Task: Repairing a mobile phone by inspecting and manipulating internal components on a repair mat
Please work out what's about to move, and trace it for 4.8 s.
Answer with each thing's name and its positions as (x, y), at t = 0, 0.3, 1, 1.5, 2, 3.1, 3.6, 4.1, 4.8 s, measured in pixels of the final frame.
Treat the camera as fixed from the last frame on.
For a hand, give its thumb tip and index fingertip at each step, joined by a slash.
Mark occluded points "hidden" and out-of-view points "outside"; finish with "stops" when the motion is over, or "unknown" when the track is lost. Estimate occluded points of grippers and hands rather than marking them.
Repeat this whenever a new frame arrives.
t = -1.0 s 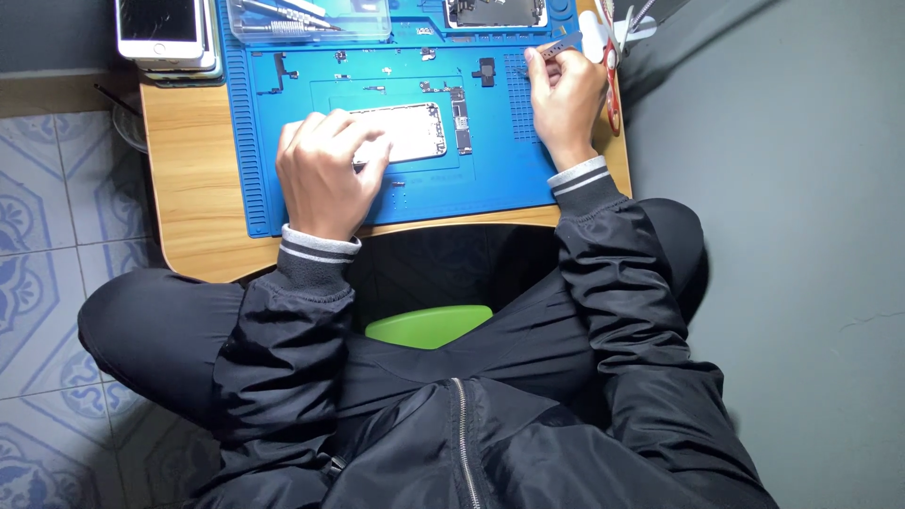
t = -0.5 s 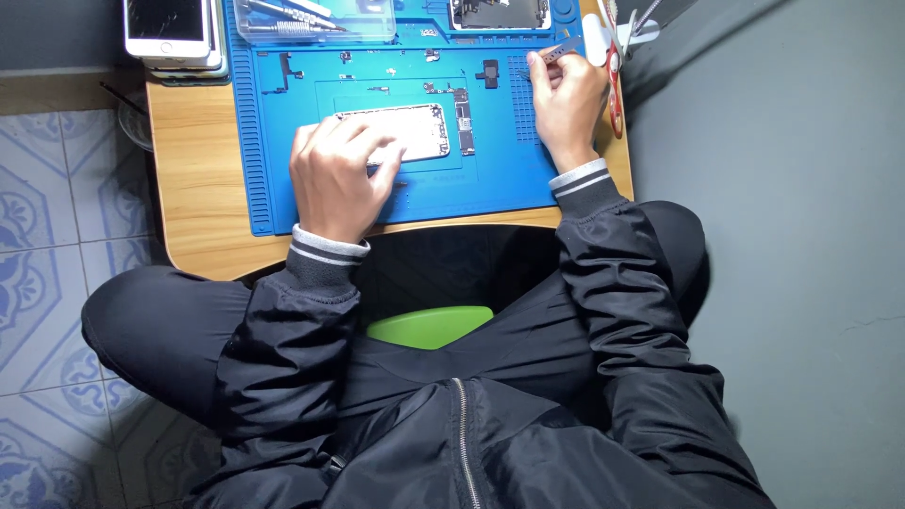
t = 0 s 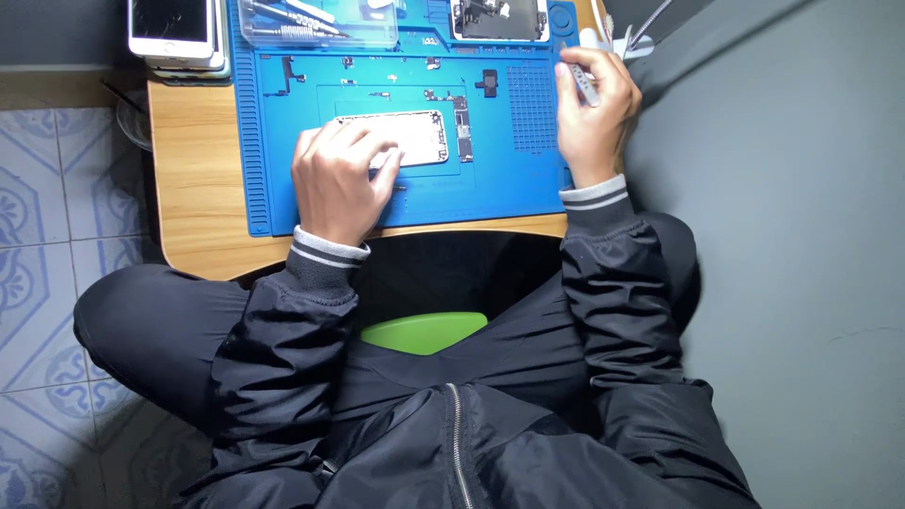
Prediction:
slim silver metal tool: (581, 82) (575, 84) hidden hidden (546, 81) (547, 105) stops
left hand: (399, 147)/(393, 146) (403, 149)/(398, 150) (403, 164)/(402, 163) (395, 161)/(395, 169) (394, 157)/(393, 167) (391, 147)/(394, 147) (364, 144)/(375, 134) (423, 123)/(423, 147) (461, 126)/(451, 124)
right hand: (565, 64)/(563, 58) (564, 69)/(557, 52) (550, 84)/(555, 58) (547, 96)/(549, 66) (557, 78)/(555, 59) (708, 54)/(687, 60) (710, 83)/(711, 69) (715, 46)/(706, 55) (394, 119)/(394, 102)

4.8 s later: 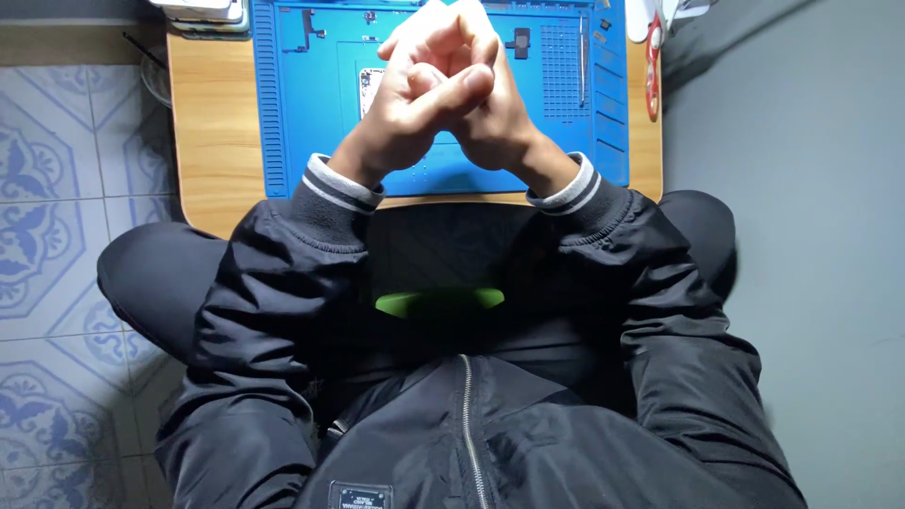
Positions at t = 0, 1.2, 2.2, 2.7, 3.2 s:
left hand: (485, 76)/(475, 76) (375, 51)/(468, 7) (422, 0)/(428, 71) (422, 78)/(439, 62) (418, 43)/(473, 115)
right hand: (413, 69)/(414, 51) (419, 69)/(423, 87) (515, 30)/(456, 18) (392, 176)/(349, 177) (383, 214)/(334, 174)

